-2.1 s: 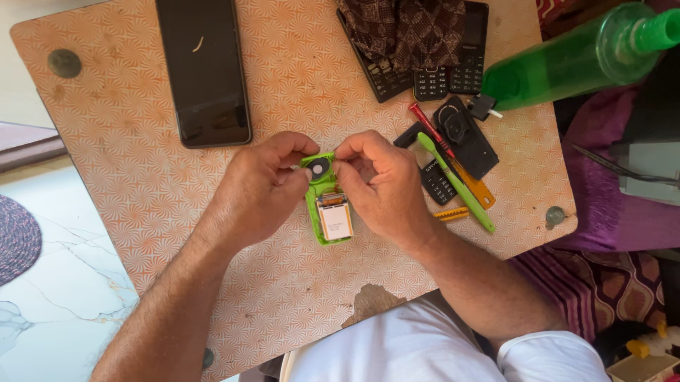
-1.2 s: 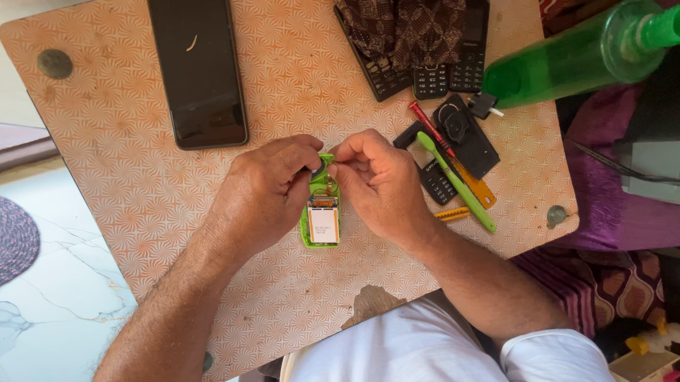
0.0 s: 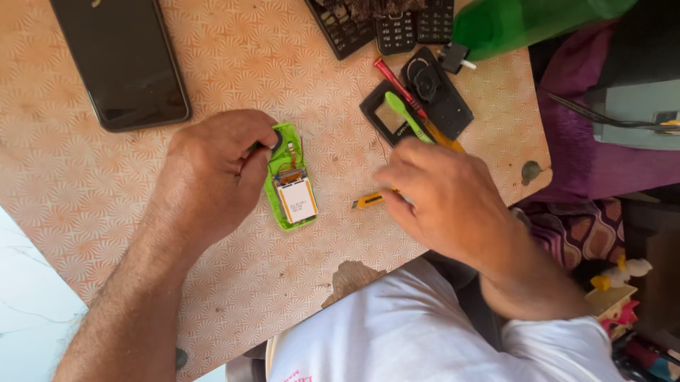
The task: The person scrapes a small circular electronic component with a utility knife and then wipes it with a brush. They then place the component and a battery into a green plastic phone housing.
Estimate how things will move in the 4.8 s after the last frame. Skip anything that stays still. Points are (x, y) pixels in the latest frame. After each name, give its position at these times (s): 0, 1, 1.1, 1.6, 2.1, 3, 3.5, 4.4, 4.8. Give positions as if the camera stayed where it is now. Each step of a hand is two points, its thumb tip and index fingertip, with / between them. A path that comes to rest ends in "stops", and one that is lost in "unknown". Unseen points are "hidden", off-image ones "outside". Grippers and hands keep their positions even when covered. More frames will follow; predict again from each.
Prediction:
yellow utility knife: (380, 196) (366, 174) (351, 170) (346, 157) (350, 144) (359, 143) (354, 146) (349, 154) (350, 156)
left hand: (266, 150)/(270, 138) (262, 151)/(258, 121) (263, 152)/(258, 119) (263, 151)/(260, 122) (262, 142)/(268, 134) (259, 140)/(275, 138) (270, 149)/(269, 138) (270, 155)/(268, 143) (270, 154)/(266, 147)
right hand: (385, 194)/(382, 175) (334, 162)/(336, 146) (322, 160)/(330, 149) (323, 150)/(325, 138) (328, 143)/(328, 131) (332, 144)/(338, 132) (325, 149)/(334, 136) (323, 153)/(329, 142) (324, 153)/(330, 142)

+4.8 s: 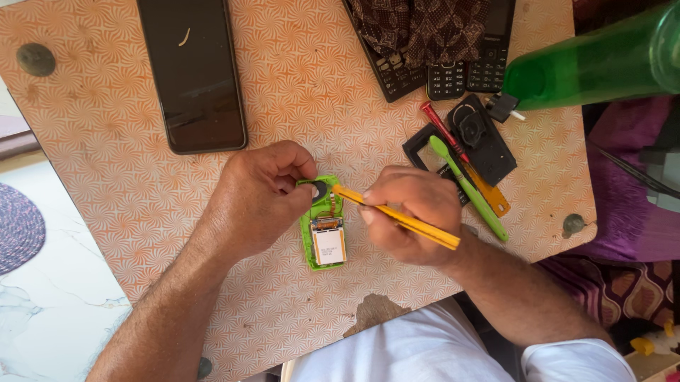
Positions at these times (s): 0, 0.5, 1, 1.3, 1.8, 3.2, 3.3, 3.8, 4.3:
green plastic phone housing: (322, 222) (320, 222) (316, 220) (315, 211) (309, 195) (315, 197) (315, 195) (316, 205) (314, 205)
yellow utility knife: (396, 216) (393, 256) (346, 285) stops
small round black speaker component: (317, 190) (313, 189) (308, 187) (302, 179) (295, 163) (301, 168) (301, 165) (303, 174) (305, 175)
white rectangular battery-like module: (329, 244) (327, 246) (323, 243) (324, 236) (325, 218) (327, 220) (327, 218) (325, 228) (323, 232)
left hand: (314, 192)/(311, 185) (310, 191)/(310, 183) (305, 189)/(305, 179) (300, 179)/(298, 165) (288, 163)/(283, 152) (296, 170)/(290, 153) (295, 168)/(290, 154) (299, 173)/(295, 158) (298, 178)/(295, 163)
right hand: (367, 201)/(375, 193) (386, 240)/(379, 230) (360, 205)/(359, 183) (338, 202)/(345, 156) (319, 234)/(330, 206) (342, 181)/(340, 167) (342, 187)/(339, 173) (320, 176)/(319, 161) (343, 197)/(325, 186)

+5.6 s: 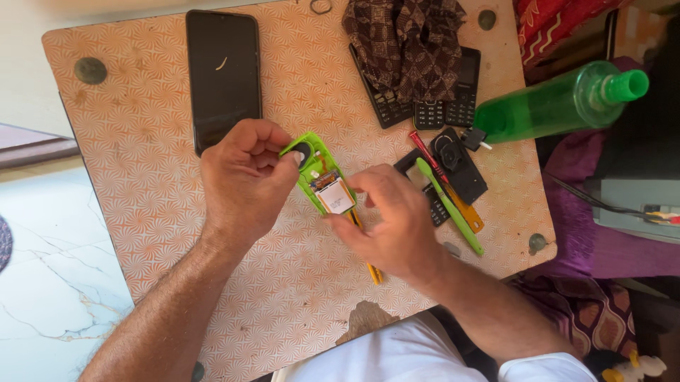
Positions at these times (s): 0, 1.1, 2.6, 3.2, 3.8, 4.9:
green plastic phone housing: (318, 174) (320, 169) (322, 170) (319, 174) (321, 197) (323, 205)
small round black speaker component: (301, 154) (302, 150) (309, 154) (307, 156) (315, 170) (318, 180)
white rectangular battery-like module: (335, 196) (337, 188) (337, 193) (332, 197) (326, 224) (327, 231)
left hand: (295, 154)/(287, 142) (297, 152)/(287, 137) (301, 156)/(295, 142) (298, 156)/(292, 143) (307, 168)/(305, 160) (312, 180)/(312, 170)
right hand: (331, 216)/(353, 180) (335, 194)/(351, 181) (345, 186)/(343, 174) (340, 189)/(343, 180) (332, 178)/(332, 156) (331, 186)/(334, 167)

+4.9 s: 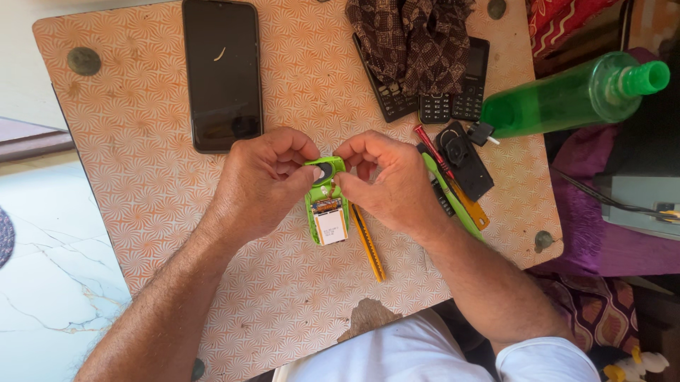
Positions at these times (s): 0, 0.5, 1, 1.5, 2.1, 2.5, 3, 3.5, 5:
white rectangular battery-like module: (330, 225) (331, 229) (332, 225) (335, 222) (332, 223) (332, 223) (332, 227) (335, 226) (346, 221)
left hand: (315, 172)/(315, 162) (314, 172)/(315, 160) (315, 171)/(318, 158) (318, 170)/(318, 161) (317, 172)/(320, 163) (318, 173)/(321, 163) (319, 174)/(320, 165) (319, 173)/(320, 161) (305, 161)/(304, 146)

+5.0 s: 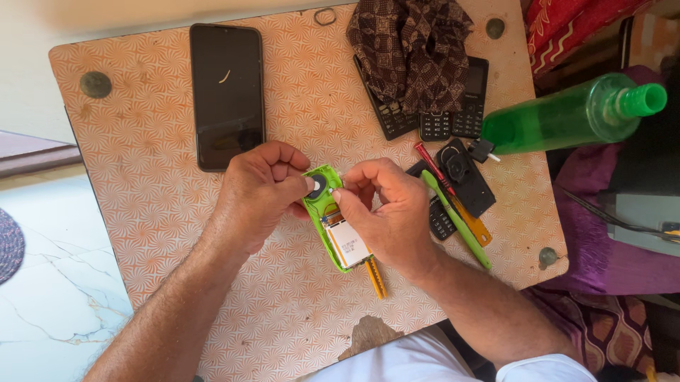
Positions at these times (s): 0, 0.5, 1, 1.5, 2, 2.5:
left hand: (308, 182)/(308, 167) (313, 184)/(313, 170) (314, 185)/(316, 172) (315, 185)/(315, 175) (316, 187)/(318, 176) (318, 188)/(321, 180)

